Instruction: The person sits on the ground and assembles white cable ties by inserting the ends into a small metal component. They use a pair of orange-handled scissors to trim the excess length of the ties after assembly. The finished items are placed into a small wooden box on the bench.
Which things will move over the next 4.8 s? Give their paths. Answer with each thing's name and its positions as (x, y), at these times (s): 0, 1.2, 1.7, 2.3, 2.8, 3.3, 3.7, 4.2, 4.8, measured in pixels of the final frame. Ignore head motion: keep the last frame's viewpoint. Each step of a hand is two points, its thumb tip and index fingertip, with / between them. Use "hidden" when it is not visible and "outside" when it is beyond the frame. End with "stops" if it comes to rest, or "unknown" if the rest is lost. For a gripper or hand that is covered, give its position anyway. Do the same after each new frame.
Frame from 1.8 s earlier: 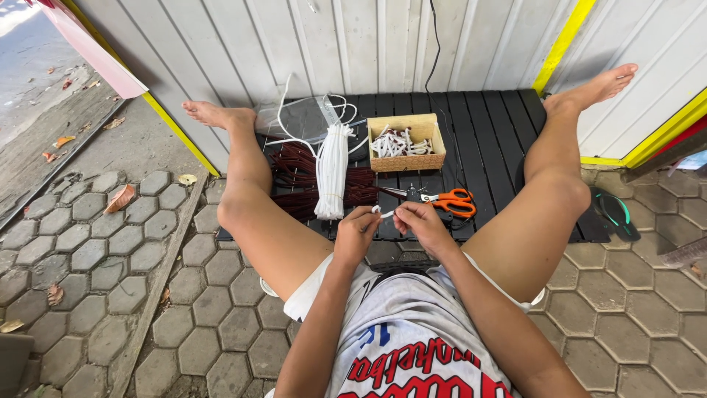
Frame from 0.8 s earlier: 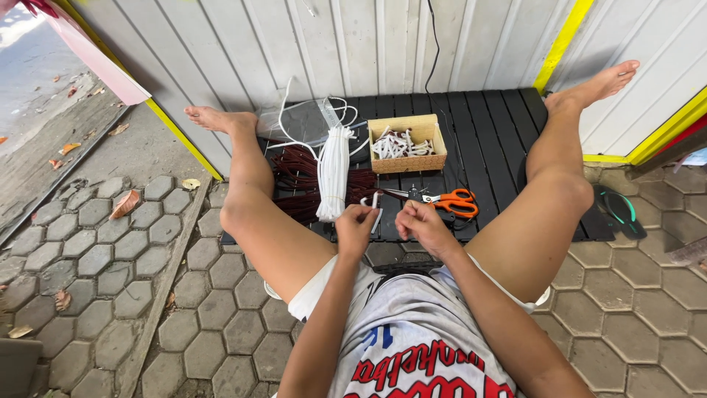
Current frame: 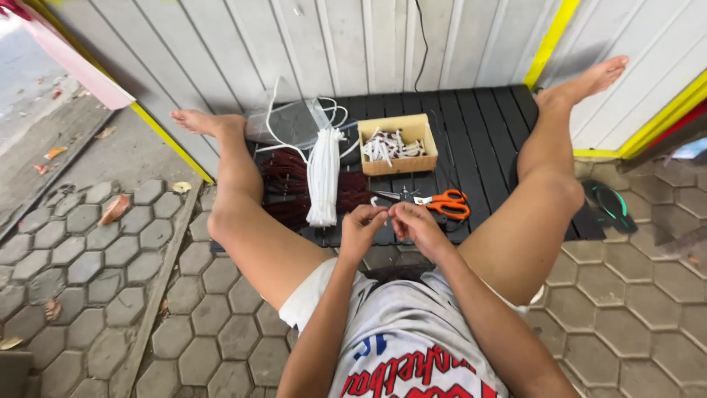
short white pipe cleaner piece: (382, 206) (375, 212) (384, 213) (385, 222) (380, 217) (381, 215) (381, 218) (365, 210) (371, 213)
left hand: (387, 216)/(386, 212) (378, 222)/(379, 226) (387, 226)/(389, 224) (386, 222)/(388, 219) (385, 221)/(385, 225) (382, 220)/(382, 225) (385, 223)/(387, 223) (366, 215)/(371, 216) (371, 221)/(372, 217)
right hand: (397, 210)/(390, 215) (446, 192)/(441, 201) (437, 195)/(439, 209) (392, 227)/(387, 227) (390, 226)/(385, 228) (392, 220)/(387, 222) (390, 225)/(386, 228) (421, 208)/(418, 207) (421, 217)/(423, 193)

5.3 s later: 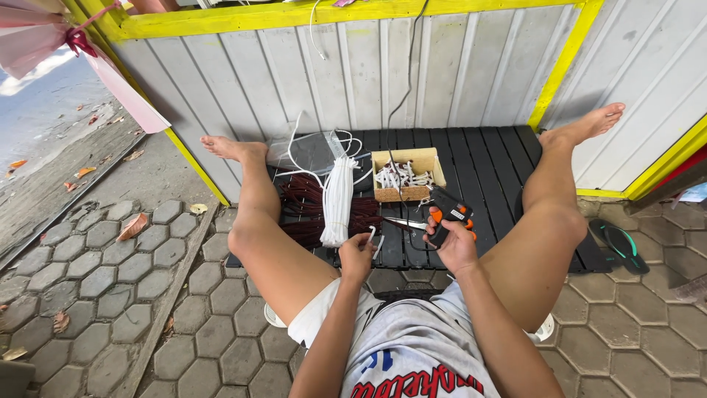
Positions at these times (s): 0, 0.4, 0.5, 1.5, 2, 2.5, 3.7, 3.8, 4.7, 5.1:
short white pipe cleaner piece: (371, 232) (390, 235) (392, 236) (387, 232) (376, 226) (375, 227) (376, 227) (376, 227) (372, 227) (378, 230)
black hot glue gun: (446, 210) (428, 220) (422, 224) (435, 218) (422, 226) (419, 229) stops
left hand: (369, 244)/(372, 236) (389, 239)/(389, 235) (391, 240)/(392, 235) (385, 235)/(386, 235) (376, 233)/(374, 231) (374, 234)/(370, 235) (374, 234)/(369, 237) (373, 234)/(369, 237) (370, 234)/(366, 238) (375, 236)/(371, 239)
right hand: (442, 221)/(430, 208) (422, 230)/(413, 221) (417, 233)/(410, 227) (421, 222)/(426, 231) (409, 233)/(411, 241) (405, 239)/(413, 247) (403, 239)/(412, 248) (402, 240)/(412, 250) (404, 241)/(408, 245) (404, 240)/(408, 245)

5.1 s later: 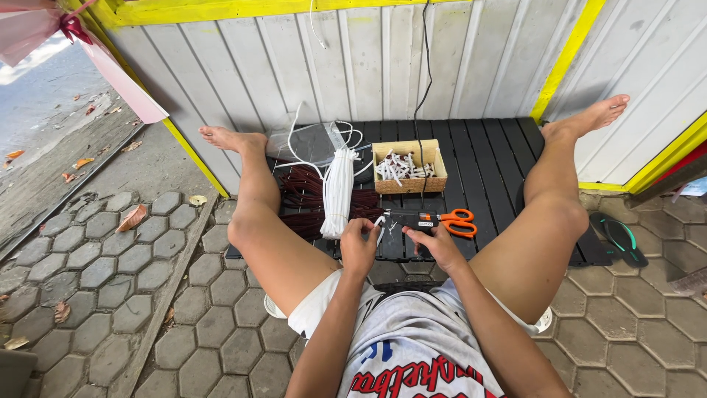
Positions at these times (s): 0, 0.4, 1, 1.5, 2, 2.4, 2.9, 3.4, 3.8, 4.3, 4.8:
short white pipe cleaner piece: (379, 221) (379, 218) (360, 214) (355, 215) (341, 223) (341, 224) (386, 226) (379, 221) (381, 227) (388, 233) (389, 236)
black hot glue gun: (416, 221) (415, 222) (406, 225) (434, 221) (437, 227) stops
left hand: (376, 228)/(372, 231) (377, 223)/(372, 227) (359, 219)/(355, 223) (350, 219)/(349, 223) (347, 219)/(344, 219) (349, 219)/(346, 219) (391, 230)/(386, 226) (385, 226)/(380, 226) (384, 233)/(379, 232) (393, 243)/(388, 238) (393, 245)/(389, 241)
right hand: (405, 231)/(409, 236) (403, 233)/(409, 239) (401, 239)/(408, 245) (425, 231)/(434, 225) (380, 238)/(377, 228) (362, 240)/(364, 239) (392, 233)/(391, 233) (390, 235)/(389, 229) (388, 232)/(383, 233) (390, 240)/(388, 237) (392, 242)/(390, 238)

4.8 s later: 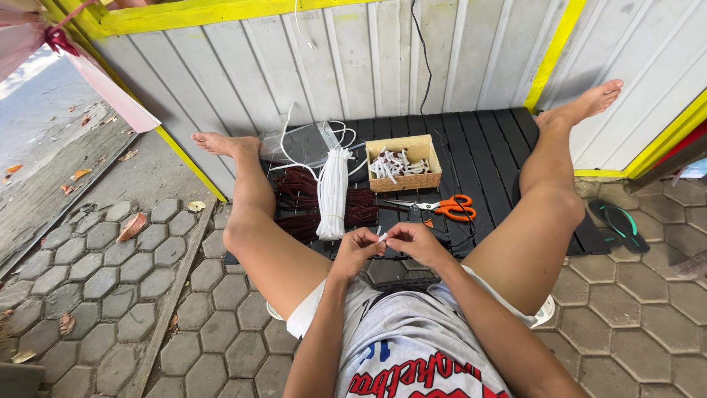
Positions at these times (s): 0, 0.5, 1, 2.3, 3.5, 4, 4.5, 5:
right hand: (386, 243)/(385, 239) (386, 247)/(391, 247) (384, 239)/(382, 234) (388, 241)/(385, 243) (386, 243)/(385, 245) (393, 239)/(392, 237) (409, 221)/(407, 220) (397, 230)/(394, 229)

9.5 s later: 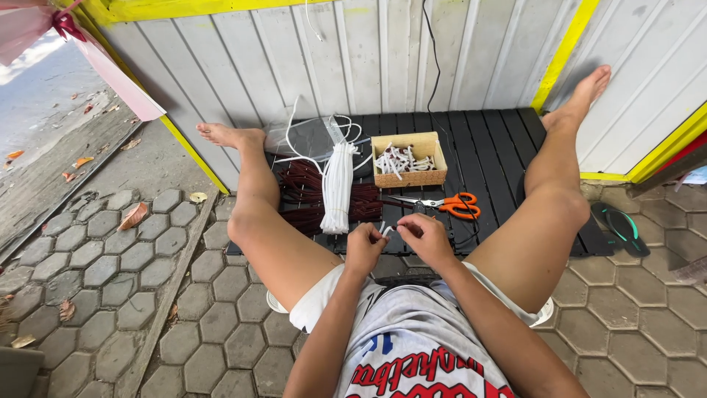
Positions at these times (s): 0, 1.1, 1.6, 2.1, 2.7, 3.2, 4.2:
short white pipe cleaner piece: (388, 231) (388, 231) (389, 235) (391, 237) (408, 267) (383, 225) (380, 224)
left hand: (387, 239)/(379, 241) (387, 240)/(380, 242) (396, 243)/(388, 245) (400, 245)/(390, 247) (410, 274)/(407, 266) (387, 229)/(384, 235) (386, 227)/(387, 231)
right hand: (401, 228)/(397, 227) (401, 226)/(395, 227) (405, 226)/(405, 228) (400, 227)/(397, 224) (398, 233)/(396, 232) (396, 239)/(392, 242) (386, 242)/(385, 243)

